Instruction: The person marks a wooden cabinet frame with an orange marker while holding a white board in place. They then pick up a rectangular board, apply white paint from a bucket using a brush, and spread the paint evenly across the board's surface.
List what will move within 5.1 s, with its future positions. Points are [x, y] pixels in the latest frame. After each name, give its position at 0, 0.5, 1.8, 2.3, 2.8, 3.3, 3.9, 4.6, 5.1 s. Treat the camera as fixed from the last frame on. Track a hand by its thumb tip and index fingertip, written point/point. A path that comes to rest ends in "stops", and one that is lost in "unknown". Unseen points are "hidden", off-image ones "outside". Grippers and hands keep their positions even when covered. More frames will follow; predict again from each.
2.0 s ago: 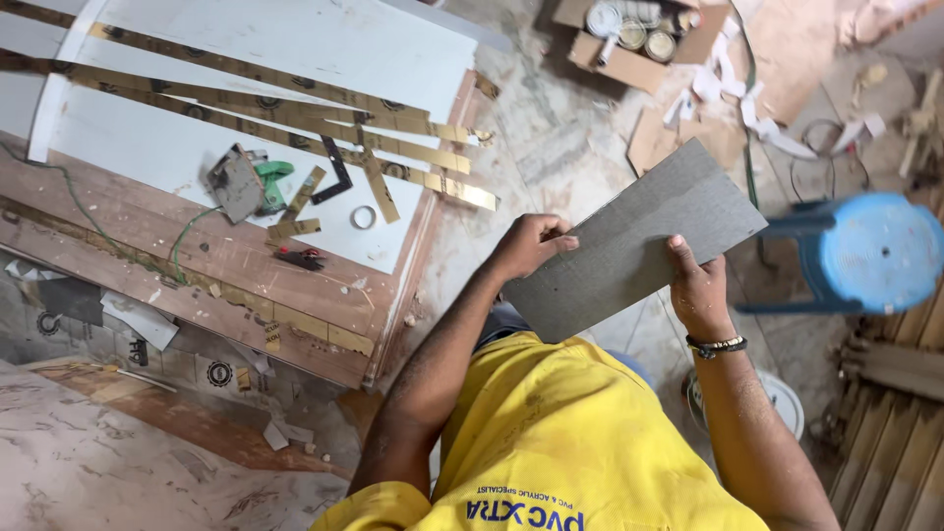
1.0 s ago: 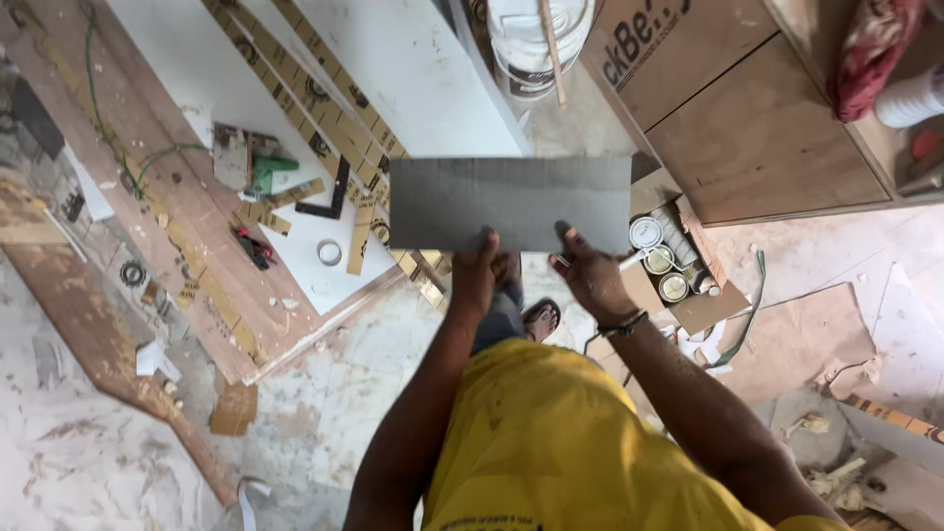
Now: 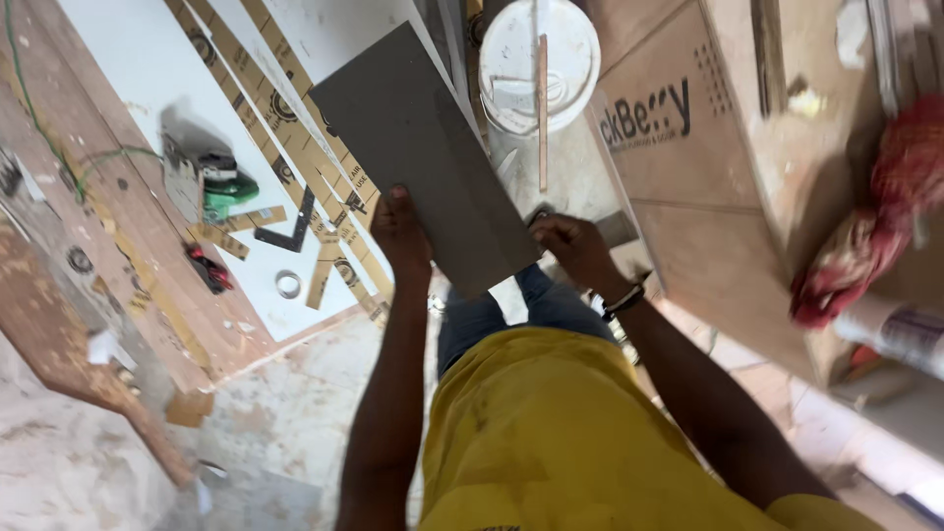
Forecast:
grey rectangular laminate board: [425, 159] [465, 121] [454, 94] [456, 97] [410, 95] [459, 79] [496, 85] [454, 69] [431, 76]
long wooden stick: [543, 91] [543, 91] [597, 64] [595, 43] [632, 45] [884, 98] [863, 149] [675, 125] [535, 110]
round white bucket lid: [538, 62] [538, 62] [549, 67] [549, 67] [530, 57] [727, 48] [819, 29] [750, 55] hidden
small white spreader card: [509, 100] [509, 100] [509, 100] [517, 94] [502, 85] [660, 81] outside hidden hidden
left hand: [400, 196]/[415, 196] [451, 135]/[457, 150] [439, 105]/[446, 124] [439, 103]/[450, 114] [387, 101]/[392, 96] [425, 74]/[438, 75] [465, 77]/[476, 79] [439, 82]/[447, 93] [423, 96]/[430, 118]
right hand: [541, 233]/[536, 235] [562, 141]/[570, 140] [577, 106]/[589, 115] [579, 107]/[594, 108] [586, 80]/[598, 74] [785, 124]/[780, 127] [827, 121]/[829, 127] [656, 171]/[662, 160] [542, 119]/[551, 112]

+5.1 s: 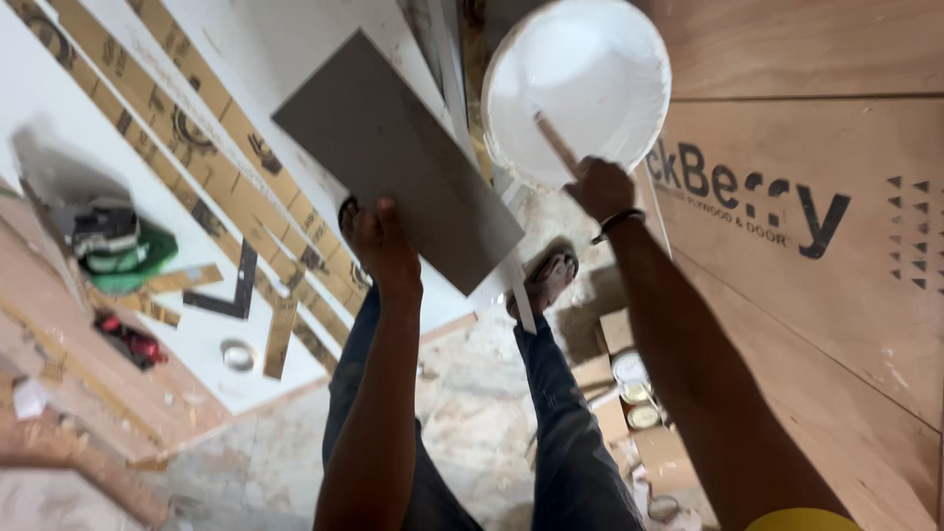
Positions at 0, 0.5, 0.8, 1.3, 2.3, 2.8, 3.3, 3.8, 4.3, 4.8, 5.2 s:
grey rectangular laminate board: [398, 162] [398, 165] [410, 156] [468, 140] [516, 150] [400, 138] [409, 143] [416, 139] [448, 143] [458, 143] [406, 143]
long wooden stick: [558, 143] [590, 198] [603, 239] [654, 292] [587, 285] [645, 234] [568, 168] [635, 209] [586, 257] [581, 283] [650, 263]
left hand: [386, 203]/[399, 228] [379, 204]/[391, 202] [392, 194]/[406, 197] [437, 166]/[445, 200] [462, 166]/[487, 176] [377, 168]/[404, 172] [382, 177]/[409, 184] [385, 167]/[412, 173] [409, 163]/[432, 183] [410, 170]/[437, 164] [358, 173]/[380, 156]
right hand: [572, 189]/[585, 175] [612, 280]/[614, 260] [622, 311]/[612, 293] [679, 348]/[631, 351] [635, 352]/[618, 359] [703, 317]/[693, 314] [591, 214]/[605, 201] [663, 290]/[650, 284] [633, 340]/[636, 332] [647, 339]/[627, 360] [683, 328]/[667, 339]

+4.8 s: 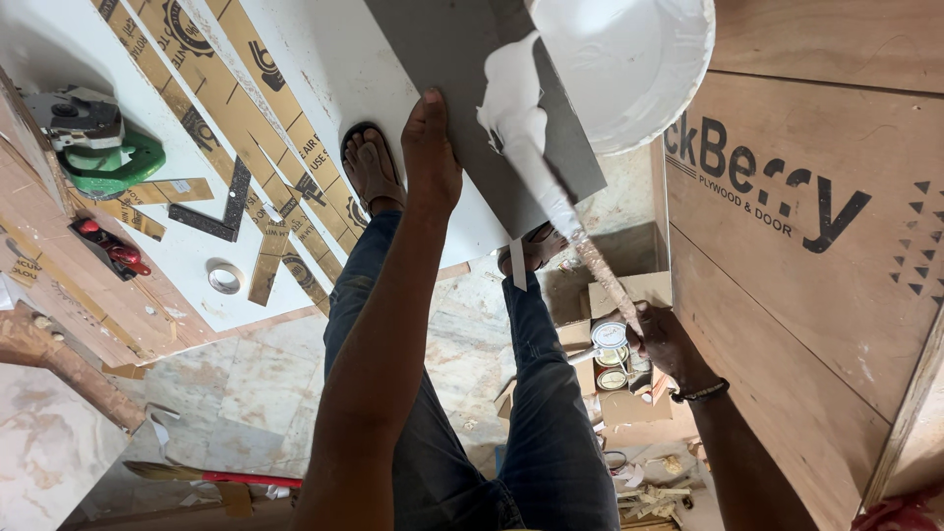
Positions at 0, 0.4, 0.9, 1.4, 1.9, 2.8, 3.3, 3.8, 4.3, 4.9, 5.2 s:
grey rectangular laminate board: [484, 77] [427, 68] [439, 81] [485, 148] [539, 276] [513, 413] outside outside outside outside outside
long wooden stick: [581, 243] [651, 232] [641, 67] [689, 112] [678, 143] [678, 143] hidden hidden hidden hidden hidden
small white spreader card: hidden hidden hidden outside outside outside [653, 466] outside outside outside outside
left hand: [429, 99]/[457, 97] [371, 94]/[397, 79] [385, 111]/[407, 106] [426, 166]/[444, 165] [437, 324]/[455, 286] [453, 441]/[474, 429] outside outside outside outside outside
right hand: [639, 306]/[615, 324] [674, 300]/[656, 308] [638, 155]/[645, 156] [745, 289]/[742, 273] outside outside outside outside outside outside outside

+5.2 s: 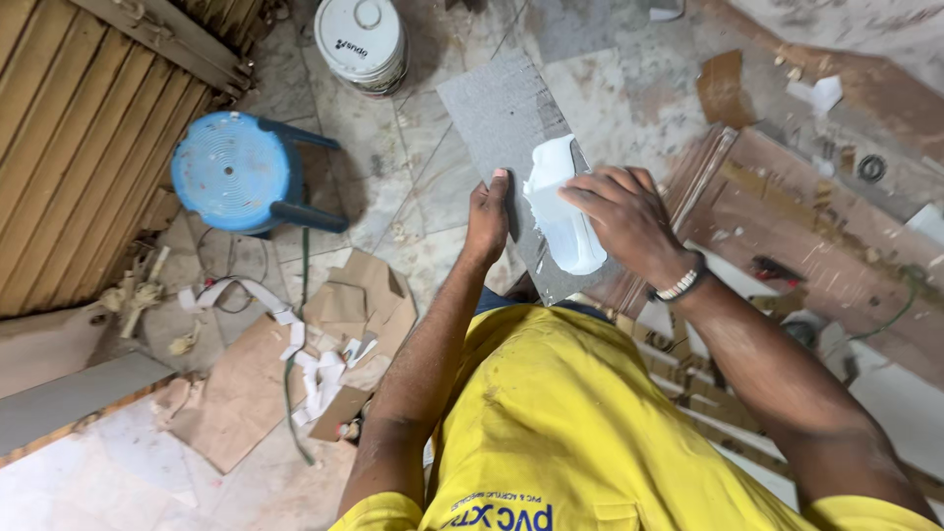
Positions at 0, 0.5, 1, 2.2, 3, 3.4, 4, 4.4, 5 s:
grey rectangular laminate board: [528, 177] [563, 44] outside outside outside outside outside outside outside
small white spreader card: [558, 202] [645, 106] [628, 15] outside outside outside outside outside outside
left hand: [495, 174]/[513, 188] [530, 50]/[542, 72] outside outside outside outside outside outside outside
right hand: [593, 217]/[567, 200] [679, 97]/[658, 71] outside outside outside outside outside outside outside

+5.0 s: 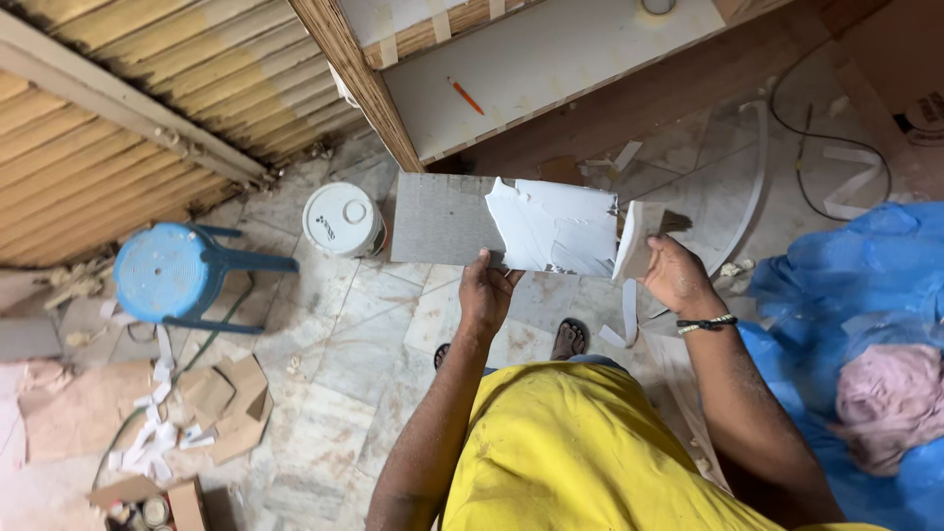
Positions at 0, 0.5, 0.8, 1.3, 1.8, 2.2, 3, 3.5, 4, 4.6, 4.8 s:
grey rectangular laminate board: [504, 224] [565, 243] [566, 250] [532, 251] [538, 238] [520, 224] [508, 232] [526, 228] [522, 240] [524, 253] [526, 245]
small white spreader card: [637, 240] [673, 205] [672, 210] [625, 201] [520, 214] [523, 224] [550, 202] [534, 206] [536, 204] [546, 197] [552, 203]
left hand: [484, 251]/[498, 255] [541, 300]/[536, 283] [469, 290]/[493, 276] [504, 296]/[507, 286] [520, 288]/[523, 277] [501, 271]/[502, 263] [494, 272]/[494, 262] [510, 283]/[509, 272] [530, 285]/[529, 269] stops
right hand: [653, 238]/[633, 225] [690, 205]/[678, 197] [688, 209]/[672, 197] [639, 203]/[640, 202] [543, 223]/[549, 217] [555, 249]/[549, 233] [563, 214]/[567, 209] [549, 223]/[556, 209] [542, 220]/[548, 201] [553, 219]/[559, 201] [560, 218]/[565, 202]

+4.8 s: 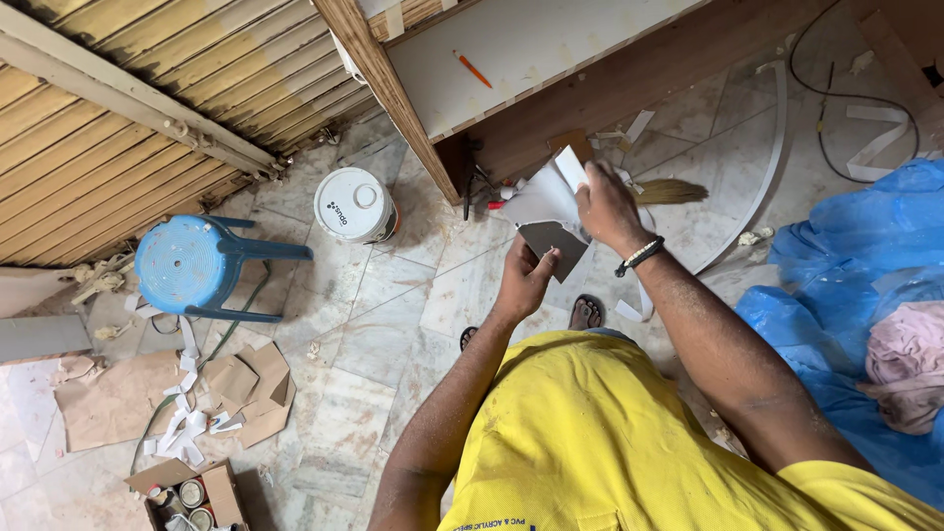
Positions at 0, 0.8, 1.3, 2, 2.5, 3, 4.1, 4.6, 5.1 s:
grey rectangular laminate board: [546, 214] [540, 217] [537, 210] [528, 206] [517, 190] [507, 194] [538, 191] [561, 164] [562, 158]
small white spreader card: [571, 170] [589, 161] [561, 203] [516, 239] [560, 189] [526, 240] [611, 200] [624, 170] [631, 158]
left hand: [554, 254]/[551, 233] [514, 256]/[514, 243] [511, 254]/[510, 238] [478, 243]/[490, 231] [451, 238]/[460, 220] [465, 241]/[467, 222] [506, 269]/[497, 237] [525, 286]/[505, 252] [444, 257]/[516, 250]
right hand: [580, 185]/[585, 169] [602, 178]/[604, 162] [582, 226]/[573, 206] [549, 261]/[532, 233] [586, 219]/[572, 191] [555, 255]/[542, 232] [629, 207]/[611, 186] [639, 177]/[616, 153] [646, 166]/[626, 146]

